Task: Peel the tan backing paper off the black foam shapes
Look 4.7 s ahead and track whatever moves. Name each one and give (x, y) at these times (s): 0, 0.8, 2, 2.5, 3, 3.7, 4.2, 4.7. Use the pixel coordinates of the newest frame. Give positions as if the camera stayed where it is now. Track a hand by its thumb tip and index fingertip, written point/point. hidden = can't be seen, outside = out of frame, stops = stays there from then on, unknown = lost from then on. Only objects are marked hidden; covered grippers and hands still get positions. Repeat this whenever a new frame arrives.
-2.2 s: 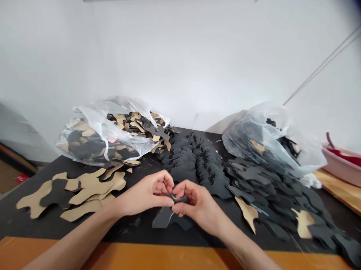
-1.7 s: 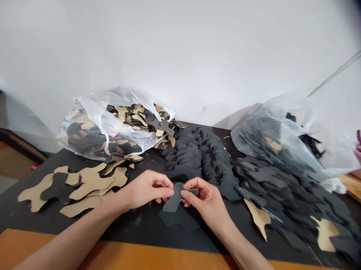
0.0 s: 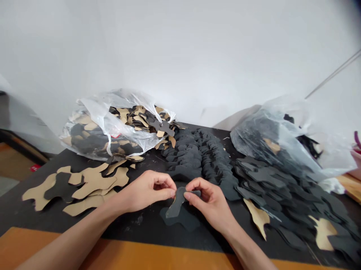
small dark grey foam shape: (178, 201) (173, 206) (175, 195) (173, 197) (172, 196) (175, 198) (181, 184) (184, 184)
left hand: (176, 193)/(174, 197) (175, 193)/(173, 198) (171, 196)/(178, 196) (169, 188)/(173, 195) (176, 199)/(184, 194) (175, 197)/(177, 199) (176, 181)/(171, 178) (173, 183)/(178, 185)
right hand: (184, 193)/(186, 194) (186, 199)/(178, 199) (185, 198)/(178, 198) (186, 201)/(177, 203) (189, 199)/(180, 200) (190, 201)/(182, 200) (187, 193)/(192, 175) (191, 186)/(195, 185)

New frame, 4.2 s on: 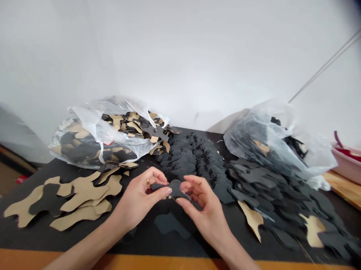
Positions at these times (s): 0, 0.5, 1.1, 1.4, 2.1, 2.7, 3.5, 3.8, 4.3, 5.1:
small dark grey foam shape: (175, 190) (178, 190) (178, 217) (177, 218) (177, 215) (177, 216) (176, 217) (177, 218) (178, 219) (171, 203)
left hand: (170, 187)/(164, 185) (167, 189)/(172, 191) (170, 221)/(179, 217) (170, 223)/(179, 222) (173, 218)/(179, 218) (173, 223)/(180, 221) (169, 224)/(175, 225) (167, 227)/(172, 232) (167, 219)/(173, 224) (168, 198)/(176, 200)
right hand: (181, 199)/(185, 180) (184, 192)/(189, 190) (188, 220)/(182, 218) (189, 225)/(177, 221) (189, 226)/(177, 218) (188, 225)/(176, 218) (189, 226)/(177, 219) (189, 224)/(176, 219) (191, 223)/(182, 224) (181, 212)/(179, 218)

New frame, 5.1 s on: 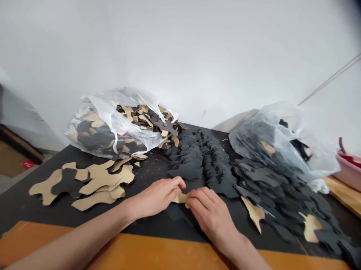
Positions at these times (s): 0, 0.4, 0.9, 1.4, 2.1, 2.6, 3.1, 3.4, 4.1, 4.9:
small torn tan backing scrap: hidden hidden (187, 199) (214, 182) hidden hidden hidden hidden hidden (243, 177)
larger torn tan backing scrap: (180, 199) (181, 198) (177, 196) (186, 195) (180, 196) (180, 195) (181, 196) (181, 194) (182, 191) (251, 187)
left hand: (179, 188)/(185, 191) (179, 187)/(186, 188) (175, 203)/(188, 186) (179, 189)/(188, 188) (177, 188)/(188, 184) (175, 188)/(187, 184) (176, 188)/(187, 184) (176, 188)/(188, 184) (178, 201)/(185, 192) (178, 207)/(184, 201)
right hand: (191, 202)/(188, 207) (191, 201)/(190, 207) (189, 199)/(189, 207) (217, 178)/(221, 182) (182, 200)/(183, 207) (183, 197)/(182, 206) (183, 202)/(183, 208) (182, 199)/(181, 207) (191, 194)/(187, 198) (217, 209)/(210, 193)

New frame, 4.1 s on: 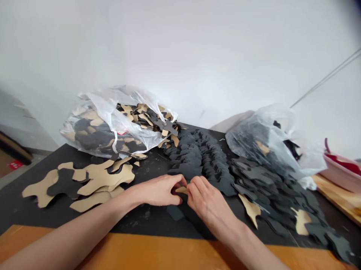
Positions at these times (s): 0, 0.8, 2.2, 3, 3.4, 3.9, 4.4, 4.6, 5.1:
small dark grey foam shape: (180, 189) (181, 198) (190, 207) (192, 208) (187, 205) (194, 212) (284, 169) hidden hidden
larger black foam shape: (178, 211) (178, 211) (178, 211) (178, 211) (182, 209) (185, 215) (281, 171) hidden hidden
larger torn tan backing scrap: (182, 191) (248, 185) (248, 185) (248, 185) (248, 185) (248, 185) (248, 185) (247, 186) (255, 194)
left hand: (179, 200)/(186, 192) (180, 206)/(186, 200) (176, 214)/(180, 220) (179, 215)/(186, 211) (178, 217)/(194, 197) (187, 214)/(186, 217) (187, 211)/(195, 210) stops
right hand: (192, 192)/(189, 197) (218, 207)/(211, 192) (209, 213)/(198, 214) (213, 224)/(198, 216) (204, 212)/(203, 212) (206, 219)/(203, 218) (273, 172)/(283, 164) (246, 183)/(245, 176) (258, 190)/(256, 188)

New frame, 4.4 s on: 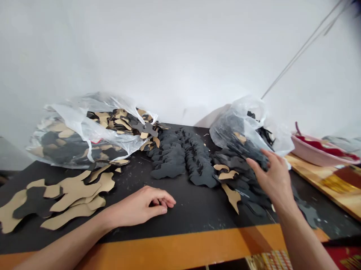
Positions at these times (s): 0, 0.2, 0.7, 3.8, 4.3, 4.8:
larger torn tan backing scrap: (227, 175) (226, 176) (233, 182) hidden hidden hidden
left hand: (167, 209)/(176, 206) (167, 208)/(175, 207) (169, 207)/(175, 207) (109, 189)/(112, 188) (88, 190)/(86, 185) (151, 175)/(161, 167)
right hand: (245, 159)/(255, 151) (224, 173)/(225, 167) (235, 178)/(235, 177) unknown

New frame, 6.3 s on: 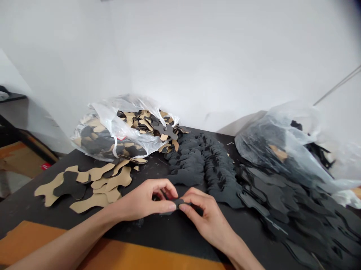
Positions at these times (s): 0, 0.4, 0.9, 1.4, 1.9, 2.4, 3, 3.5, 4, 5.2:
small dark grey foam shape: (175, 204) (176, 210) (178, 211) (178, 212) (184, 212) (187, 211) (183, 200) (191, 206) (183, 219) (184, 214)
larger black foam shape: (186, 178) (186, 178) (186, 178) (186, 178) (186, 178) (186, 178) (185, 178) (185, 192) (179, 223) (183, 228)
left hand: (175, 204)/(175, 200) (176, 201)/(174, 203) (176, 201)/(176, 200) (176, 202)/(177, 200) (176, 205)/(179, 212) (174, 206)/(180, 212) (171, 187)/(177, 173) (173, 200)/(175, 200) (173, 223)/(174, 213) (175, 219)/(184, 218)
right hand: (180, 205)/(180, 215) (181, 204)/(182, 210) (180, 204)/(181, 210) (179, 204)/(183, 210) (180, 204)/(186, 209) (183, 204)/(187, 208) (192, 201)/(195, 194) (200, 206)/(208, 206) (191, 218)/(199, 223) (193, 232)/(189, 220)

